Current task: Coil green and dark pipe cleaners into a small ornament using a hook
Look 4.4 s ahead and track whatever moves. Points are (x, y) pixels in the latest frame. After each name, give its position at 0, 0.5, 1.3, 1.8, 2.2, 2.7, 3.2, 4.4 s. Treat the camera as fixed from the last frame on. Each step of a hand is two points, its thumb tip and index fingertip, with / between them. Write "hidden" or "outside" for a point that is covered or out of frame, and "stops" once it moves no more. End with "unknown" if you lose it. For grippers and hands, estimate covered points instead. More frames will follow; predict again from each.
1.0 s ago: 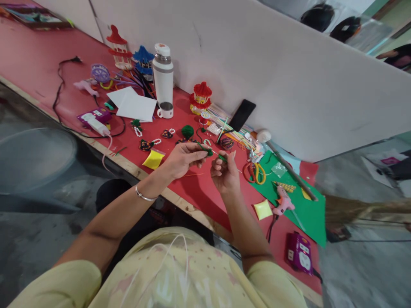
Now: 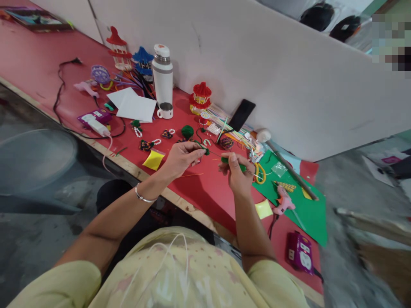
green-handled crochet hook: (235, 164) (240, 169) (231, 164) (239, 166) (238, 167) (238, 167) (238, 168) (233, 175)
left hand: (208, 151)/(203, 155) (210, 150)/(205, 154) (212, 155)/(208, 139) stops
right hand: (232, 153)/(223, 155) (228, 157)/(223, 152) (216, 157)/(219, 154) (234, 157)/(226, 152) (229, 162)/(225, 158) (228, 162)/(224, 158) (228, 163)/(223, 159) (220, 167)/(213, 163)

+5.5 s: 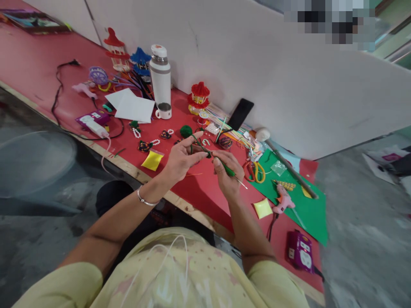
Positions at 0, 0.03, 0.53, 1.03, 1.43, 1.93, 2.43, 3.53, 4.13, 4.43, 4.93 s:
green-handled crochet hook: (228, 169) (227, 169) (229, 163) (227, 166) (227, 162) (235, 160) (240, 165) (220, 171) (236, 175) (229, 168) (229, 170)
small green crocheted yarn piece: (209, 155) (209, 155) (213, 157) (209, 159) (214, 159) (211, 163) (209, 163) (207, 159) (206, 166) (209, 163) (211, 157)
right hand: (214, 161)/(211, 155) (214, 161)/(211, 155) (220, 157)/(216, 152) (214, 161)/(210, 156) (224, 159)/(218, 154) (231, 157)/(223, 159) (225, 162)/(220, 163) (207, 170)/(204, 166) (221, 173)/(214, 170) (227, 165)/(218, 163) (217, 166)/(213, 158)

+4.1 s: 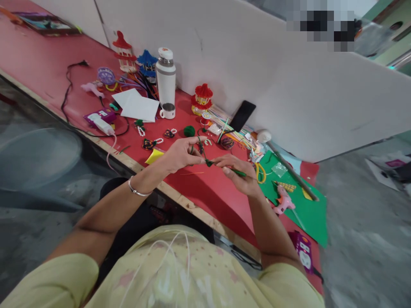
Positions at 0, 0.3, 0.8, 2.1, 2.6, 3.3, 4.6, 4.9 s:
green-handled crochet hook: (238, 172) (231, 165) (231, 167) (244, 176) (247, 171) (247, 171) (235, 163) (233, 169)
small green crocheted yarn piece: (209, 163) (211, 160) (214, 154) (211, 161) (212, 165) (211, 164) (216, 159) (215, 155)
left hand: (208, 164)/(206, 139) (213, 161)/(214, 138) (217, 157)/(207, 129) (213, 161)/(217, 139) (213, 166)/(220, 144) (212, 163)/(219, 143) (219, 160)/(218, 142) (220, 159)/(217, 139)
right hand: (223, 170)/(217, 167) (229, 162)/(221, 160) (219, 163)/(216, 155) (227, 175)/(224, 166) (235, 171)/(228, 168) (236, 169)/(228, 165) (232, 157)/(224, 155) (221, 163)/(217, 155)

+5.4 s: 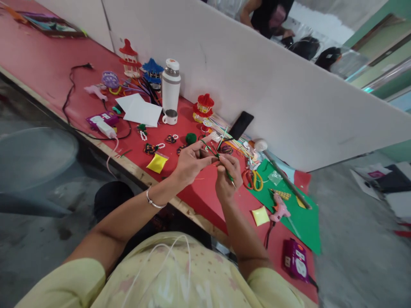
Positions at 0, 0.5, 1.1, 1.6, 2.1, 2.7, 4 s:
green-handled crochet hook: (228, 175) (227, 165) (229, 166) (235, 171) (229, 178) (228, 183) (241, 181)
left hand: (221, 160)/(214, 137) (214, 159)/(210, 140) (212, 154)/(207, 139) (199, 145)/(197, 145) (212, 151)/(215, 152) (213, 152)/(216, 154) (214, 153)/(212, 154)
right hand: (219, 168)/(219, 158) (222, 159)/(215, 155) (225, 160)/(218, 156) (226, 164)/(223, 156) (216, 170)/(217, 161) (214, 170)/(214, 163) (228, 174)/(225, 166)

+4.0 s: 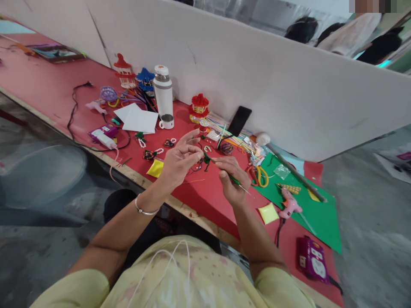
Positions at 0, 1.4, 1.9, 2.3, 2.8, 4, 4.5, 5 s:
green-handled crochet hook: (232, 179) (233, 170) (222, 177) (229, 174) (238, 179) (238, 174) (237, 176) (231, 175)
small green crocheted yarn piece: (207, 159) (215, 159) (210, 159) (208, 162) (207, 164) (223, 170) (219, 170) (215, 166)
left hand: (203, 153)/(202, 154) (217, 159)/(211, 137) (215, 162)/(203, 136) (210, 163)/(205, 137) (211, 165)/(208, 143) (212, 171)/(215, 157) (220, 173)/(217, 146) (215, 170)/(209, 141)
right hand: (219, 173)/(214, 165) (224, 166)/(215, 159) (213, 170)/(212, 161) (218, 173)/(215, 164) (221, 178)/(219, 170) (231, 172)/(225, 166) (226, 174)/(223, 167) (223, 169)/(218, 163)

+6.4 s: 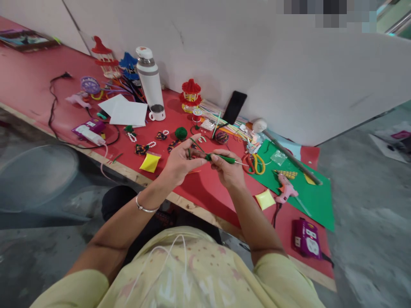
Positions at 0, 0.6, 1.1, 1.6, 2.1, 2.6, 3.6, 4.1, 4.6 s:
green-handled crochet hook: (224, 158) (226, 158) (224, 160) (225, 159) (224, 160) (224, 160) (230, 158) (228, 164) (228, 166)
small green crocheted yarn piece: (209, 157) (210, 158) (207, 160) (209, 159) (207, 160) (208, 159) (201, 155) (205, 157) (204, 162)
left hand: (210, 161)/(202, 135) (209, 161)/(201, 135) (208, 158)/(205, 141) (210, 163)/(202, 136) (208, 162)/(204, 138) (208, 163)/(201, 136) (200, 156)/(191, 131) (204, 159)/(192, 131) (209, 163)/(193, 130)
right hand: (211, 156)/(214, 152) (213, 156)/(216, 152) (210, 159)/(213, 155) (211, 157)/(214, 154) (209, 161)/(213, 155) (210, 158)/(213, 154) (218, 155)/(216, 153) (215, 156)/(210, 153) (206, 161)/(205, 156)

